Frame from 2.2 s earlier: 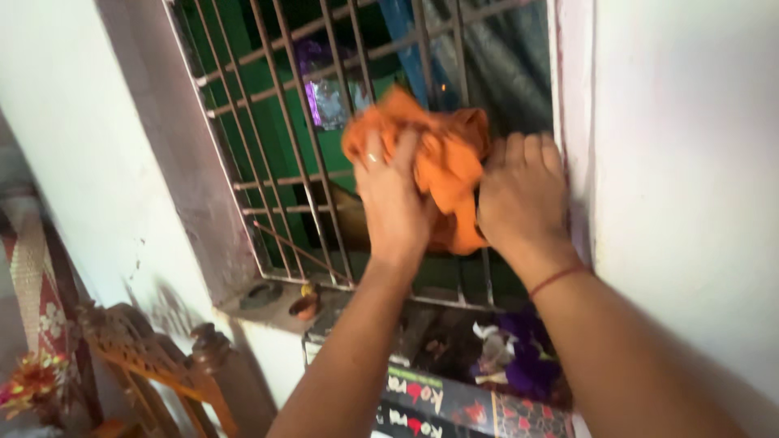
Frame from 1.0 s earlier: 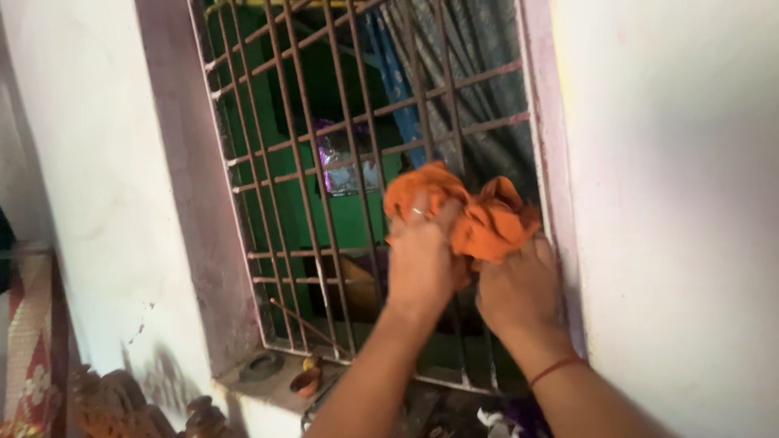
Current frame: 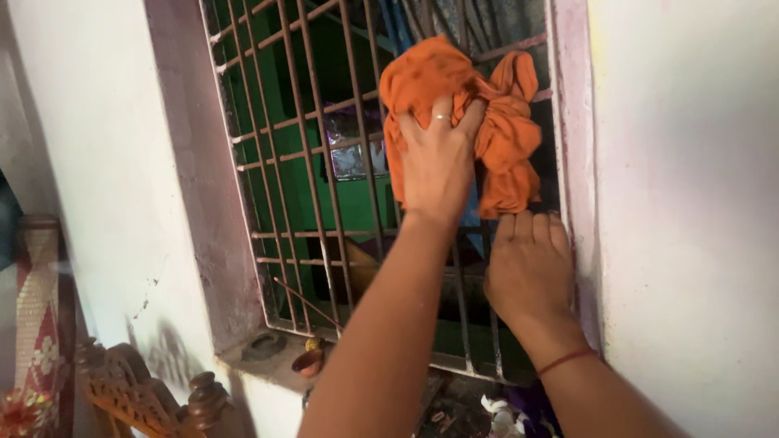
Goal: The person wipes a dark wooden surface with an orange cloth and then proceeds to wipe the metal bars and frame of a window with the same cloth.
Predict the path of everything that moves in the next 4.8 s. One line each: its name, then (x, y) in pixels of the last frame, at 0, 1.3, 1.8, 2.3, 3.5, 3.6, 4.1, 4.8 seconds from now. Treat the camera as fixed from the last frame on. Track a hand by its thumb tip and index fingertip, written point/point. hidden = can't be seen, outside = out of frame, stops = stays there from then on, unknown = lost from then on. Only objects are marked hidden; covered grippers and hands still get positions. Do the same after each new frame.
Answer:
orange cloth: (460, 116) (472, 116) (474, 192) (458, 206) (459, 164) (460, 203) (463, 170) (467, 174)
left hand: (449, 140)/(475, 90) (458, 129)/(484, 86) (454, 220)/(477, 169) (456, 237)/(454, 183) (445, 191)/(457, 150) (442, 220)/(460, 180) (446, 190)/(463, 154) (453, 197)/(461, 153)
right hand: (503, 260)/(511, 224) (503, 262)/(513, 232) (504, 258)/(498, 225) (504, 255)/(504, 230) (509, 260)/(515, 246) (505, 256)/(514, 240) (510, 254)/(515, 228) (506, 262)/(517, 249)

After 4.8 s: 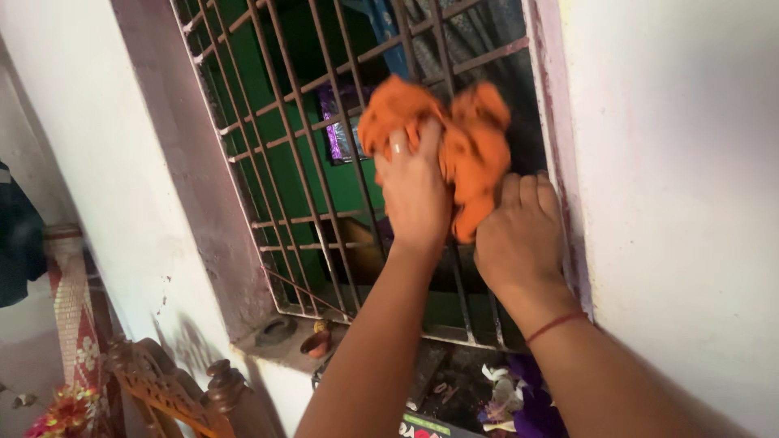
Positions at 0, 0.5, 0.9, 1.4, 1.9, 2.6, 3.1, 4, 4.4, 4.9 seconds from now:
orange cloth: (443, 140) (423, 59) (452, 163) (460, 151) (456, 116) (449, 139) (432, 131) (438, 180) (476, 78) (375, 129)
left hand: (432, 165)/(434, 117) (417, 101)/(427, 38) (427, 182)/(448, 130) (459, 174)/(482, 134) (435, 157)/(460, 105) (436, 171)/(455, 125) (416, 160)/(428, 115) (414, 196)/(420, 156) (448, 77)/(473, 9) (391, 107)/(370, 61)
right hand: (493, 229)/(505, 214) (497, 216)/(501, 198) (487, 211)/(481, 183) (490, 222)/(498, 202) (497, 224)/(505, 200) (495, 226)/(498, 207) (492, 229)/(498, 199) (469, 219)/(471, 190) (487, 214)/(482, 179) (479, 227)/(489, 204)

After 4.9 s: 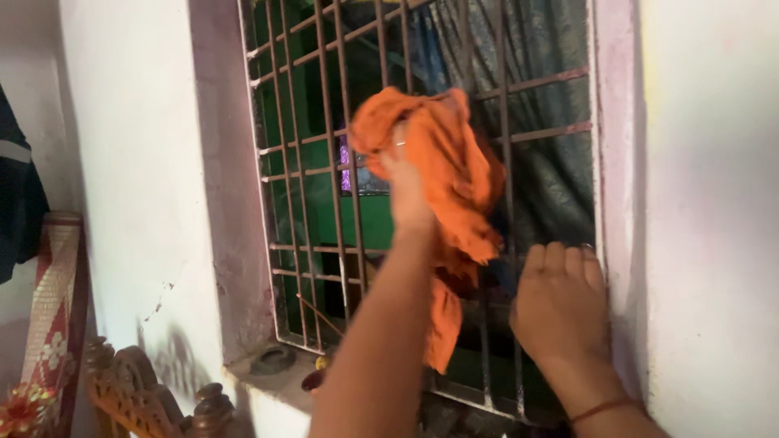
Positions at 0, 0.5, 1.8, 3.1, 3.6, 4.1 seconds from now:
orange cloth: (436, 176) (466, 172) (466, 237) (429, 216) (425, 227) (407, 179)
left hand: (455, 159)/(445, 115) (446, 167)/(445, 160) (466, 256)/(460, 233) (439, 231)/(428, 212) (451, 237)/(418, 210) (407, 165)/(373, 133)

